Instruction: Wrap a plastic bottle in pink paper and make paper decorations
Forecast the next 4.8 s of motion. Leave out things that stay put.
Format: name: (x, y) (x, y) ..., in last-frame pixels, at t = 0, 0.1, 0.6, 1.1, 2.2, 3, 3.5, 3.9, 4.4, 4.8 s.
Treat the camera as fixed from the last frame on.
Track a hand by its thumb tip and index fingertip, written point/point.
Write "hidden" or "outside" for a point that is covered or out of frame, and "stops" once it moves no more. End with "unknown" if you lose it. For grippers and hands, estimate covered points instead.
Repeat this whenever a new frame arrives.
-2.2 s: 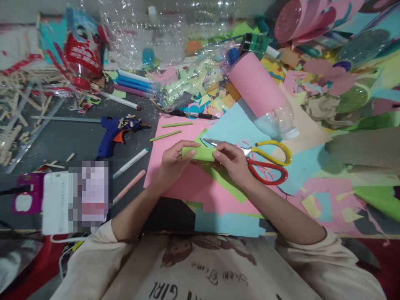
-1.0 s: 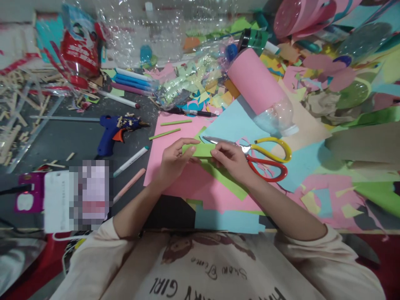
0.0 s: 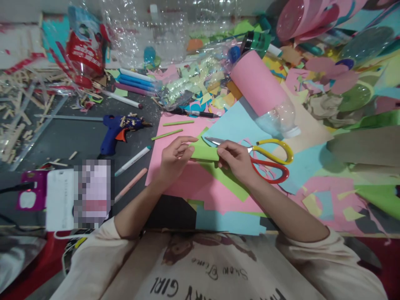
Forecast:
long green paper strip: (204, 153) (204, 153) (202, 153) (201, 151) (202, 148) (204, 149) (205, 154) (203, 152) (220, 144) (218, 153)
left hand: (196, 148)/(196, 143) (195, 149)/(196, 143) (191, 145)/(192, 139) (189, 143)/(185, 137) (191, 143)/(183, 144) (192, 144)/(193, 140) (211, 162)/(207, 149) (206, 156)/(202, 141) (203, 158)/(207, 141) (208, 166)/(212, 153)
right hand: (215, 148)/(218, 158) (215, 149)/(217, 158) (212, 152)/(216, 159) (211, 151)/(217, 159) (215, 147)/(215, 150) (217, 146)/(216, 148) (212, 151)/(209, 153) (209, 163)/(210, 158) (233, 141)/(231, 146) (235, 137)/(234, 140)

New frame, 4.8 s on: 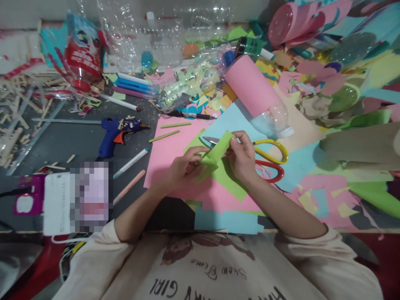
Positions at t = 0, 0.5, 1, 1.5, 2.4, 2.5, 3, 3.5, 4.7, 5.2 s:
long green paper strip: (215, 154) (216, 149) (208, 141) (221, 140) (205, 160) (204, 159) (198, 157) (197, 157) (199, 163) (202, 166)
red and yellow handled scissors: (256, 153) (256, 153) (256, 153) (256, 153) (256, 153) (256, 153) (256, 153) (244, 151) (249, 162) (250, 164)
left hand: (205, 167)/(209, 155) (206, 167)/(207, 167) (206, 163)/(206, 163) (208, 173)/(215, 172) (203, 160)/(205, 145) (203, 160)/(204, 145) (200, 155)/(201, 144) (198, 155)/(200, 142) (200, 157)/(205, 146) (202, 161)/(208, 149)
right hand: (231, 138)/(231, 141) (232, 140)/(229, 134) (220, 151)/(206, 143) (231, 139)/(228, 121) (204, 163)/(200, 138) (203, 165)/(199, 138) (229, 151)/(223, 142) (266, 164)/(249, 146) (251, 170)/(249, 157) (248, 172)/(245, 160)

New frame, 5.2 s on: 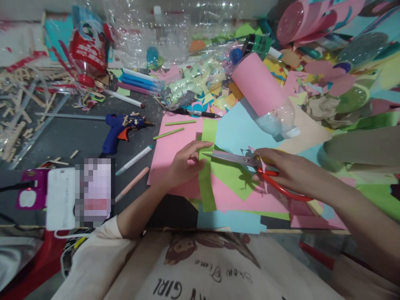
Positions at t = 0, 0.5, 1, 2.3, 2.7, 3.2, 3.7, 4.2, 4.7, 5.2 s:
long green paper strip: (206, 164) (207, 166) (207, 166) (203, 174) (212, 176) (224, 162) (226, 149) (220, 148) (235, 152) (231, 142)
short green paper offcut: hidden hidden hidden (199, 129) (207, 134) (192, 129) (203, 144) (202, 135) (196, 128) hidden
red and yellow handled scissors: (254, 163) (253, 163) (253, 162) (266, 147) stops
left hand: (206, 159)/(213, 147) (210, 162)/(216, 149) (209, 163)/(217, 148) (204, 153)/(205, 136) (210, 161)/(214, 143) (190, 143)/(197, 141) (195, 148)/(206, 139) (198, 152)/(205, 144) (199, 150)/(197, 134) (200, 152)/(207, 147)
right hand: (253, 172)/(248, 159) (250, 173)/(245, 158) (253, 171)/(245, 158) (271, 158)/(268, 146) (224, 170)/(223, 170) (227, 148)/(238, 160) (228, 137)/(234, 148) (227, 141)/(232, 148) (236, 140)/(243, 148) (226, 144)/(231, 152)

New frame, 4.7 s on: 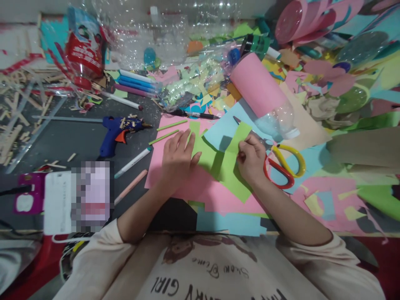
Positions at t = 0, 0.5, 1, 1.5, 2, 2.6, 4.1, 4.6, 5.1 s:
long green paper strip: (234, 153) (230, 144) (209, 148) (209, 154) stops
black pen: (199, 115) (199, 115) (199, 115) (199, 115) (199, 115) (199, 115) (199, 115) (201, 115) (266, 112)
left hand: (198, 152)/(195, 136) (199, 155)/(206, 149) (201, 154)/(199, 152) (202, 154)/(205, 152) (205, 165)/(211, 157) (206, 174)/(212, 167) (211, 177)/(215, 170) stops
right hand: (235, 141)/(242, 150) (225, 146)/(230, 154) (214, 153)/(214, 160) (216, 149)/(220, 155) (219, 145)/(223, 152) (213, 148)/(214, 151) (216, 145)/(220, 149) (219, 124)/(213, 121) (222, 125)/(223, 123)

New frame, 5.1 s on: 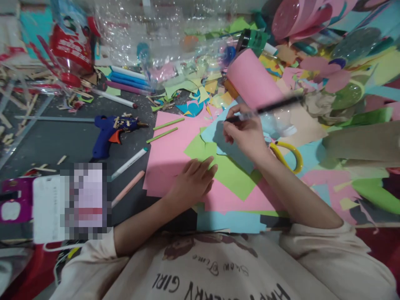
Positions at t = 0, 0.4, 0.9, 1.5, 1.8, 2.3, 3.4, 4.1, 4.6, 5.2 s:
black pen: (266, 109) (251, 150) (250, 152) (245, 150) (247, 148) (257, 142) (242, 155) (241, 156) (242, 155) (249, 154)
right hand: (220, 123)/(221, 121) (223, 137)/(220, 140) (223, 139)/(214, 138) (218, 140)/(209, 137) (221, 136)/(210, 135) (230, 131)/(222, 139) (211, 151)/(212, 154) (211, 151)/(212, 156) (214, 148)/(215, 154) (218, 146)/(218, 151)

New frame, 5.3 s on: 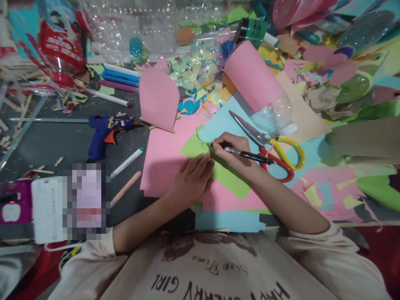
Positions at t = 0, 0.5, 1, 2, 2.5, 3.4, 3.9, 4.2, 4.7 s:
long green paper strip: (207, 149) (207, 149) (207, 149) (208, 149) (206, 150) (173, 144) (194, 151) (200, 156) (198, 157)
red and yellow handled scissors: (263, 142) (263, 142) (263, 142) (263, 142) (263, 142) (263, 142) (266, 144) (265, 145) (247, 180)
black pen: (242, 153) (247, 153) (246, 150) (258, 146) (234, 155) (217, 148) (213, 138) stops
left hand: (209, 175)/(214, 162) (210, 174)/(213, 161) (210, 174)/(213, 161) (210, 174)/(213, 162) (208, 174)/(213, 163) (179, 142)/(185, 147) (198, 149)/(204, 159) (202, 151)/(213, 163) (201, 151)/(209, 165)
right hand: (214, 146)/(214, 150) (218, 145)/(220, 151) (218, 144)/(219, 150) (223, 139)/(226, 147) (212, 145)/(205, 137) (227, 138)/(219, 130) (275, 159)/(270, 139) (269, 160)/(263, 141) (264, 193)/(246, 192)

